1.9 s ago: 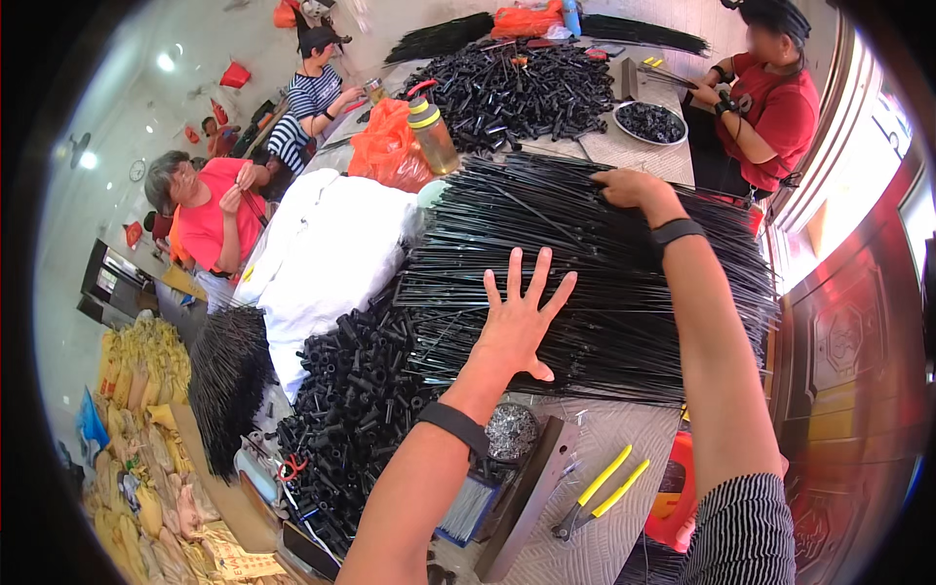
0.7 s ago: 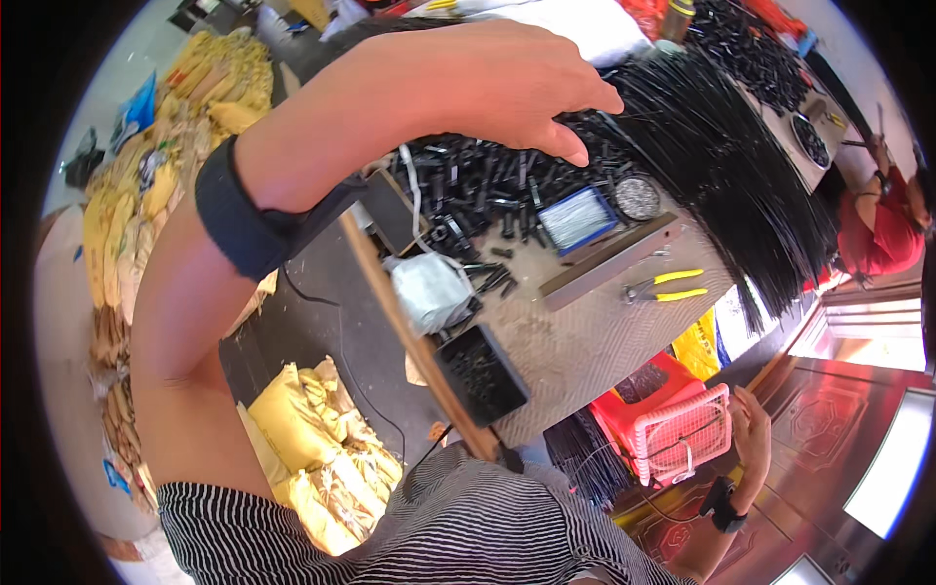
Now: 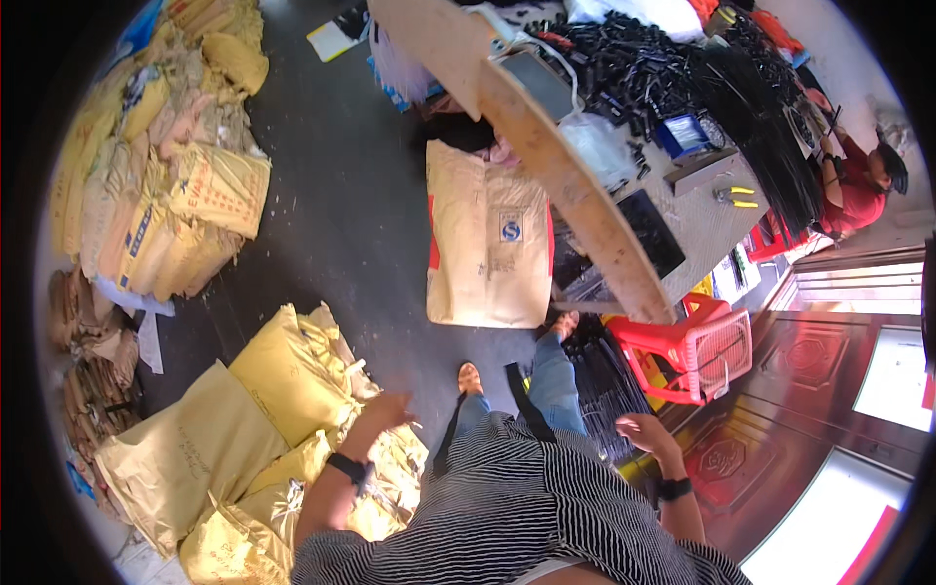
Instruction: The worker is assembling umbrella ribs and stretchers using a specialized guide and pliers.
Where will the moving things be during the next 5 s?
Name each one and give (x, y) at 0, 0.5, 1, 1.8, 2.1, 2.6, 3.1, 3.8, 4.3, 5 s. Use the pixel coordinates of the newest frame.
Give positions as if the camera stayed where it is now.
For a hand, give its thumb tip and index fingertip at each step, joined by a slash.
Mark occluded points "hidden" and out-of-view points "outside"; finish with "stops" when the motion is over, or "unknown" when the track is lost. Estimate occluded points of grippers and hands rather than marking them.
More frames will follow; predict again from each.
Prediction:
brown paper sack with red and blue print: (487, 241) (487, 241) (486, 243) (452, 291) (466, 310) (517, 301) (487, 288) (316, 272) (244, 259) (301, 280)
left hand: (416, 420)/(409, 396) (415, 462)/(412, 455) (474, 488)/(456, 481) (382, 409)/(398, 405) (363, 341)/(371, 340) (428, 276)/(429, 266) (411, 212)/(412, 209) (188, 225)/(198, 207) (173, 250)/(172, 251) (280, 351)/(279, 342)
right hand: (620, 428)/(619, 424) (532, 329)/(534, 325) (547, 259)/(566, 252) (497, 334)/(493, 329) (538, 330)/(535, 327) (558, 364)/(550, 363) (537, 354)/(544, 376) (488, 437)/(499, 440) (536, 421)/(536, 419) (486, 331)/(481, 317)

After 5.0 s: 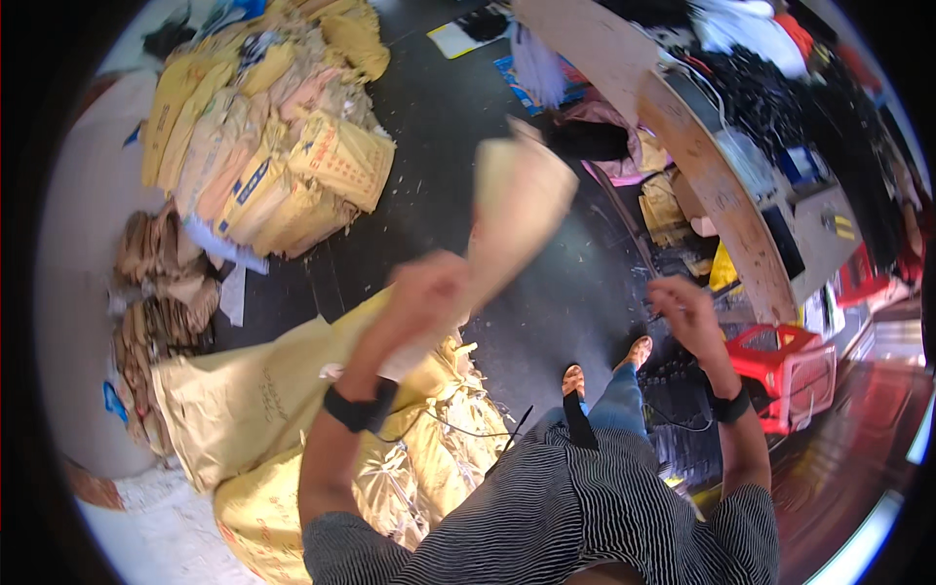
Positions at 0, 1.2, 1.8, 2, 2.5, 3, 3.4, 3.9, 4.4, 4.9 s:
brown paper sack with red and blue print: (505, 219) (567, 243) (608, 211) (620, 195) (595, 265) (565, 326) (565, 323) (577, 301) (632, 192) (672, 231)
left hand: (460, 286)/(463, 277) (507, 295)/(519, 258) (540, 246)/(536, 214) (539, 271)/(527, 282) (546, 300)/(557, 290) (490, 357)/(482, 371) (502, 316)/(494, 324) (510, 283)/(509, 292) (481, 324)/(482, 328) (464, 307)/(460, 314)
right hand: (658, 301)/(655, 288) (611, 320)/(595, 295) (645, 271)/(653, 274) (630, 278)/(637, 279) (678, 311)/(681, 296) (587, 325)/(599, 309) (564, 363)/(573, 360) (547, 370)/(561, 343) (661, 248)/(662, 226) (670, 267)/(671, 247)

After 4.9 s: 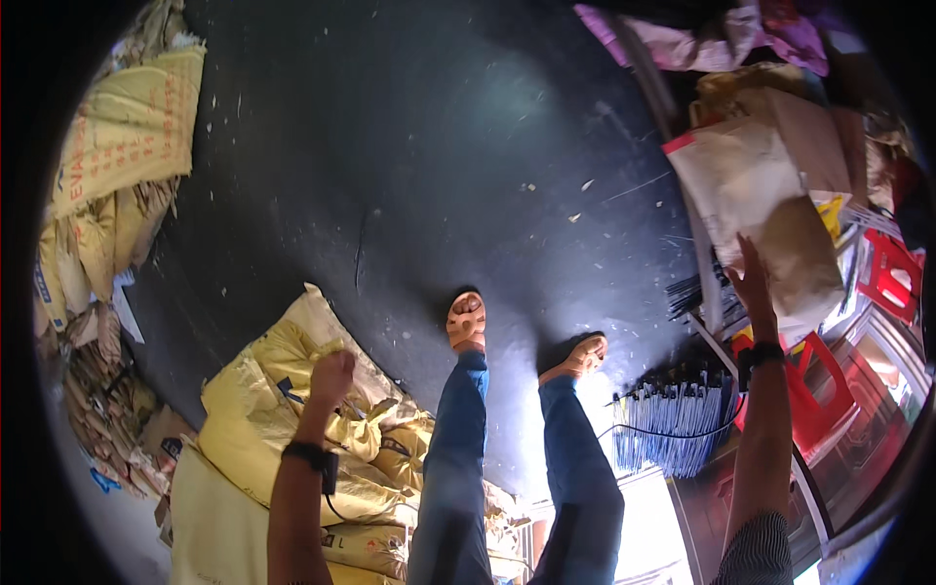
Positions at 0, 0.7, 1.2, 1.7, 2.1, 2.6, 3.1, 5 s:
brown paper sack with red and blue print: (760, 219) (743, 230) stops
single thin black umbrella rib: (358, 252) (351, 235) (383, 525) hidden hidden hidden hidden hidden
left hand: (351, 356)/(349, 364) (348, 256)/(341, 250) (399, 477)/(398, 456) unknown
right hand: (730, 268)/(742, 234) (650, 411)/(649, 408) (503, 564)/(512, 540) unknown

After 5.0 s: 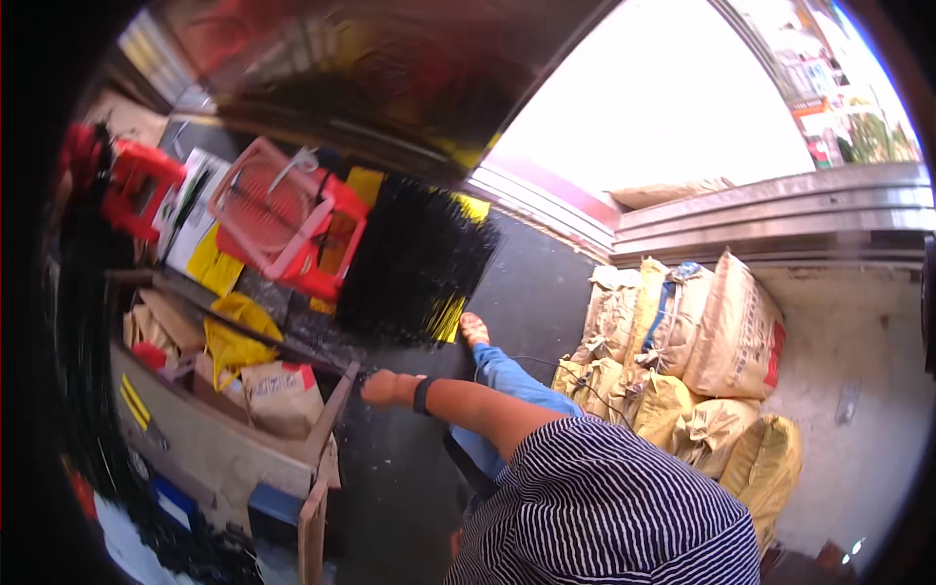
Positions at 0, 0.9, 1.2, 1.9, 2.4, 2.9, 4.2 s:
left hand: (462, 511)/(459, 510) (421, 486)/(419, 482) (442, 509)/(441, 506) (520, 467)/(517, 463) (520, 440)/(517, 441) (517, 433)/(515, 430) (523, 420)/(508, 413)
right hand: (375, 402)/(376, 395) (564, 465)/(561, 457) (599, 433)/(598, 425) (657, 350)/(653, 351) (644, 349)/(639, 348) (642, 344)/(637, 344) (592, 309)/(588, 310)

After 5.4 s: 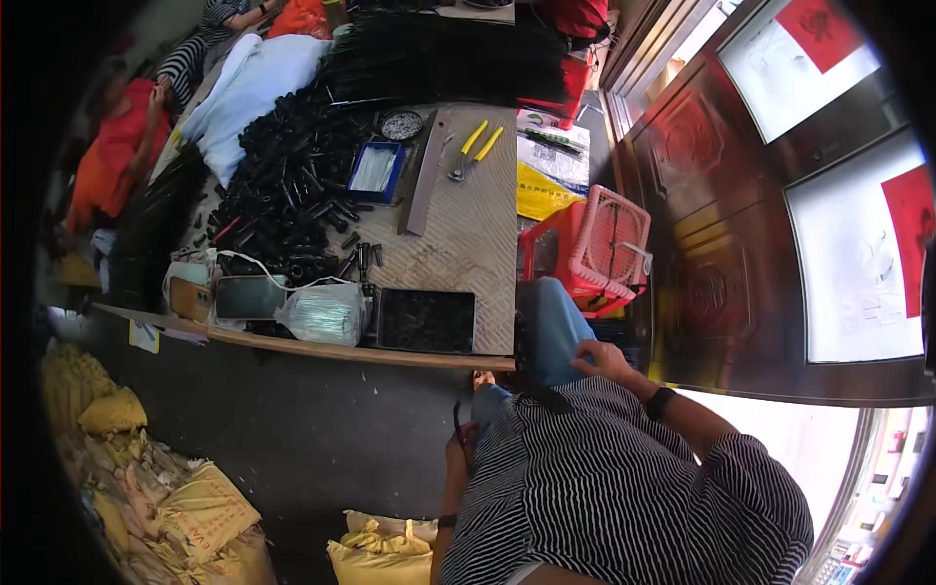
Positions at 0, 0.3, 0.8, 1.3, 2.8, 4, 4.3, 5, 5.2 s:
red plastic stool with basket top: (588, 252) (588, 252) (588, 252) (588, 252) (588, 252) (544, 271) (549, 263) (564, 243) (564, 243)
left hand: (473, 435)/(474, 426) (464, 421)/(468, 417) (465, 415)/(463, 422) (464, 398)/(463, 407) (558, 272)/(547, 273) (625, 360)/(620, 359) (625, 359)/(620, 358) (634, 361)/(631, 360) (636, 368)/(634, 367)
right hand: (574, 363)/(582, 358) (550, 328)/(567, 333) (579, 296)/(585, 290) (569, 241)/(590, 240) (601, 158)/(595, 159) (643, 204)/(621, 203) (646, 186)/(640, 189) (680, 110)/(681, 112) (626, 145)/(625, 144)

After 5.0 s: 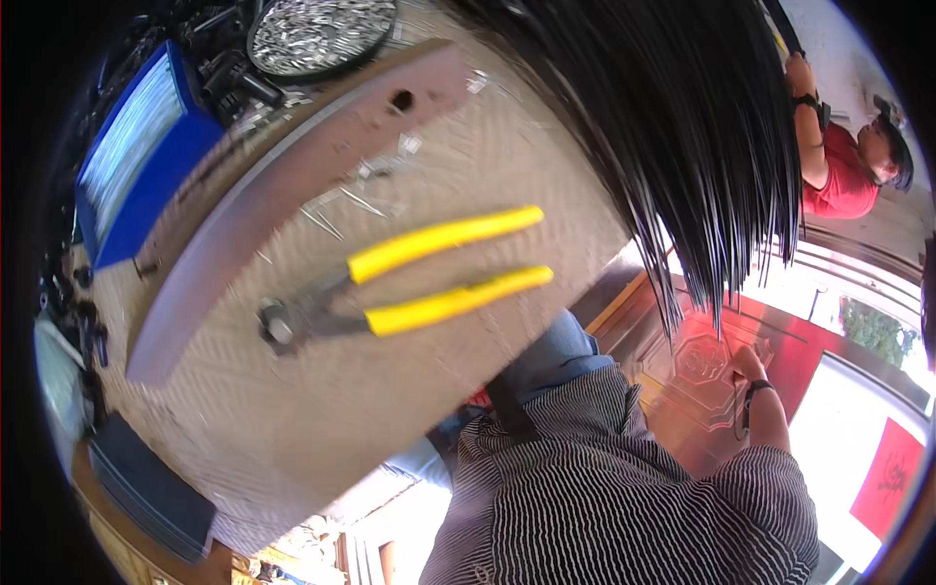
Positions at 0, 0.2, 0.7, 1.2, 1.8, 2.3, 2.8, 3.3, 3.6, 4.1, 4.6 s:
large bundle of black umbrella ribs: (673, 117) (673, 117) (673, 117) (673, 117) (673, 117) (673, 117) (618, 14) (589, 2) (607, 4) (666, 13) outside
left hand: (435, 496)/(434, 492) (433, 498)/(432, 494) (316, 488)/(305, 476) (540, 382)/(534, 359) (603, 261)/(577, 221) (634, 206)/(613, 166) (711, 151)/(686, 133) (710, 144)/(690, 145) (678, 182)/(651, 171) (596, 382)/(575, 330) (603, 296)/(596, 239)
right hand: (741, 363)/(739, 364) (660, 326)/(661, 321) (730, 532)/(731, 543) (600, 122)/(587, 102) (709, 326)/(714, 300) (793, 126)/(762, 114) (765, 87)/(715, 90) (758, 73)/(723, 82) (795, 92)/(780, 90) (605, 72)/(658, 58) (572, 47)/(580, 18)

